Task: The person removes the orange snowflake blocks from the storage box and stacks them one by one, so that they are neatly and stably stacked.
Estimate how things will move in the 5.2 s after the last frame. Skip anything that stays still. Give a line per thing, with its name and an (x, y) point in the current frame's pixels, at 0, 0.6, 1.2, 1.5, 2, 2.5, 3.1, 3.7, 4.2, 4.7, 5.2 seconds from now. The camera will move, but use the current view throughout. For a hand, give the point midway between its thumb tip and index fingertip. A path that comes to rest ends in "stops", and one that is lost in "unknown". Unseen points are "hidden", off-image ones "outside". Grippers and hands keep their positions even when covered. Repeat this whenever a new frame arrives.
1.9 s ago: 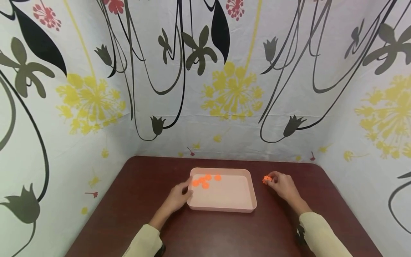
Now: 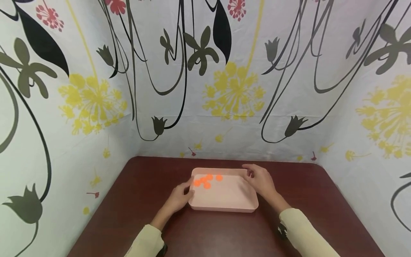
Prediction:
orange snowflake block: (219, 178) (219, 178) (219, 178) (219, 177) (218, 177) (219, 177) (221, 177) (238, 176) (257, 175) (269, 177) (268, 180)
right hand: (246, 171) (226, 179) (223, 178) (222, 179) (222, 180) (223, 180) (224, 180) (242, 177) (261, 177) (273, 179) (274, 181)

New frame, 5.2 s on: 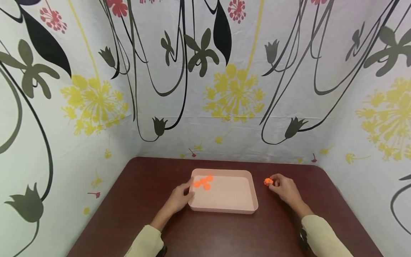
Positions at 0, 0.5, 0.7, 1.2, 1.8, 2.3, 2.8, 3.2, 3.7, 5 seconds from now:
orange snowflake block: (207, 187) (207, 187) (207, 187) (207, 187) (207, 187) (207, 187) (207, 187) (207, 187) (207, 186) (217, 184)
right hand: (274, 182) (274, 182) (273, 181) (267, 177) (239, 176) (222, 182) (213, 187) (211, 187) (210, 187) (220, 186)

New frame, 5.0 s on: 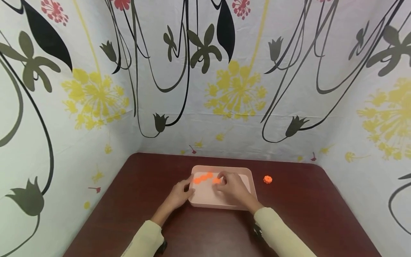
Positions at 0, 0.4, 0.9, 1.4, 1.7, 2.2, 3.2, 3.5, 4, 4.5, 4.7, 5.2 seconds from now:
orange snowflake block: (217, 181) (233, 178) (259, 172) (269, 175) (269, 176) stops
right hand: (220, 183) (236, 180) (263, 174) (275, 176) (275, 177) (273, 179) (263, 172) (247, 171) (223, 178) (216, 177) stops

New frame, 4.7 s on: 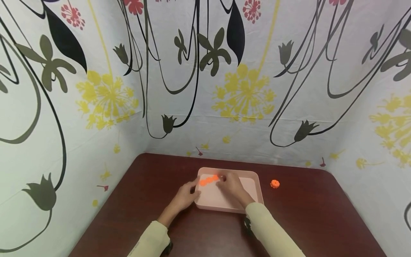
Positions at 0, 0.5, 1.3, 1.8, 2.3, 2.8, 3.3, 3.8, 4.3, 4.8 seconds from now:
orange snowflake block: (216, 177) (216, 177) (215, 177) (216, 179) (223, 175) (241, 170) (262, 171) (276, 176) (276, 182) (275, 182)
right hand: (221, 180) (219, 179) (220, 182) (221, 183) (227, 177) (244, 173) (266, 174) (280, 179) (281, 185) (281, 186)

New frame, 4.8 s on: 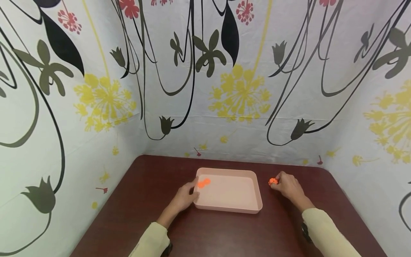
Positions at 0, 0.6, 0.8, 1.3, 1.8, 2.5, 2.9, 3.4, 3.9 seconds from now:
right hand: (279, 184) (268, 175) (257, 173) (236, 173) (218, 178) (211, 181) (211, 182) (210, 182) (212, 185)

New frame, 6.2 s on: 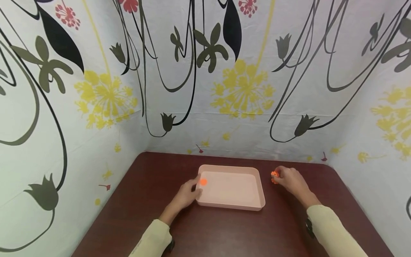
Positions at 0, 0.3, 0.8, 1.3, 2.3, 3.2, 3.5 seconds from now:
right hand: (278, 176) (279, 178) (280, 179) (275, 173) (225, 178) (209, 182) (207, 182)

